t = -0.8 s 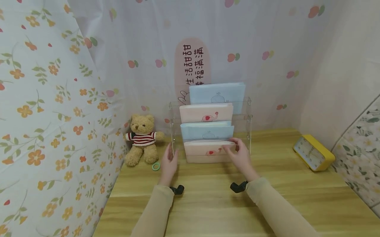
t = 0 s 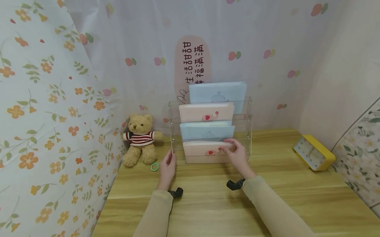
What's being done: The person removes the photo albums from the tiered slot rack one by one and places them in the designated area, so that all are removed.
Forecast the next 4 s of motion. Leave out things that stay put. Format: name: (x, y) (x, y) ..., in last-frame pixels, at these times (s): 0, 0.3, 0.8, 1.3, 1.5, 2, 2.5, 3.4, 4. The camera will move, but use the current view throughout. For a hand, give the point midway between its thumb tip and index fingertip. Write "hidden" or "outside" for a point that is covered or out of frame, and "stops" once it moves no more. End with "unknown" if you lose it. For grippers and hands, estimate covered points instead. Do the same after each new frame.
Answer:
pink elephant photo album: (208, 152) (208, 151) (211, 144) (210, 172) (211, 178) (216, 183) (216, 195) (218, 205) (218, 205)
right hand: (224, 144) (225, 143) (231, 138) (231, 158) (231, 164) (231, 168) (229, 178) (229, 190) (229, 191)

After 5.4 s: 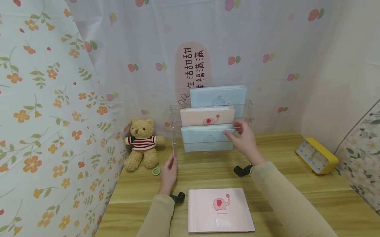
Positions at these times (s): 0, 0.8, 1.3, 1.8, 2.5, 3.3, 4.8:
blue whale photo album: (208, 139) (208, 138) (208, 139) (207, 131) (212, 155) (214, 173) (214, 183)
right hand: (232, 127) (220, 129) (220, 131) (222, 125) (228, 146) (226, 161) (226, 171)

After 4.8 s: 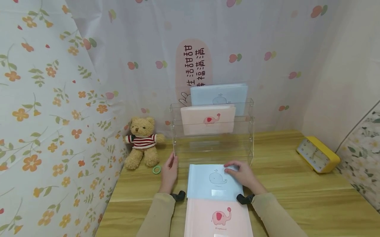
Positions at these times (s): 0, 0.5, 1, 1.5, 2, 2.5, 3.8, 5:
pink elephant photo album: (208, 120) (208, 120) (208, 120) (208, 120) (208, 120) (207, 120) (206, 110) (268, 143)
right hand: (227, 169) (227, 171) (229, 169) (234, 138) (233, 106) (228, 104) (226, 102) (299, 148)

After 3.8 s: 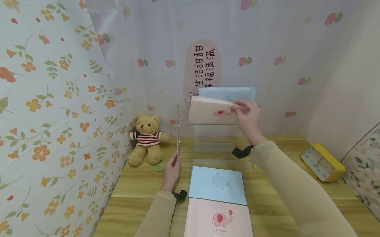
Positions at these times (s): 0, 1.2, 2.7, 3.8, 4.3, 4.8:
pink elephant photo album: (215, 111) (275, 148) (269, 153) (268, 155) (269, 154) (272, 155)
right hand: (234, 105) (305, 154) (292, 151) (289, 160) (284, 163) (281, 162)

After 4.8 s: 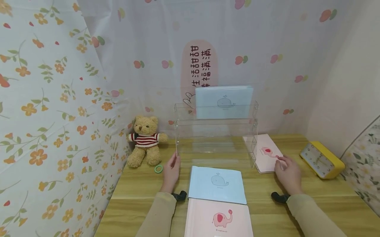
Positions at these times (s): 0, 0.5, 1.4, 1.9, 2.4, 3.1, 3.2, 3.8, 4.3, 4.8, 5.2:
blue whale photo album: (224, 102) (224, 102) (223, 103) (222, 104) (216, 90) (244, 126) (248, 132) (268, 162) (281, 176) (286, 191) (286, 193)
right hand: (281, 160) (266, 116) (238, 87) (235, 91) (236, 82) (266, 118) (270, 123) (287, 152) (298, 164) (297, 172) (295, 175)

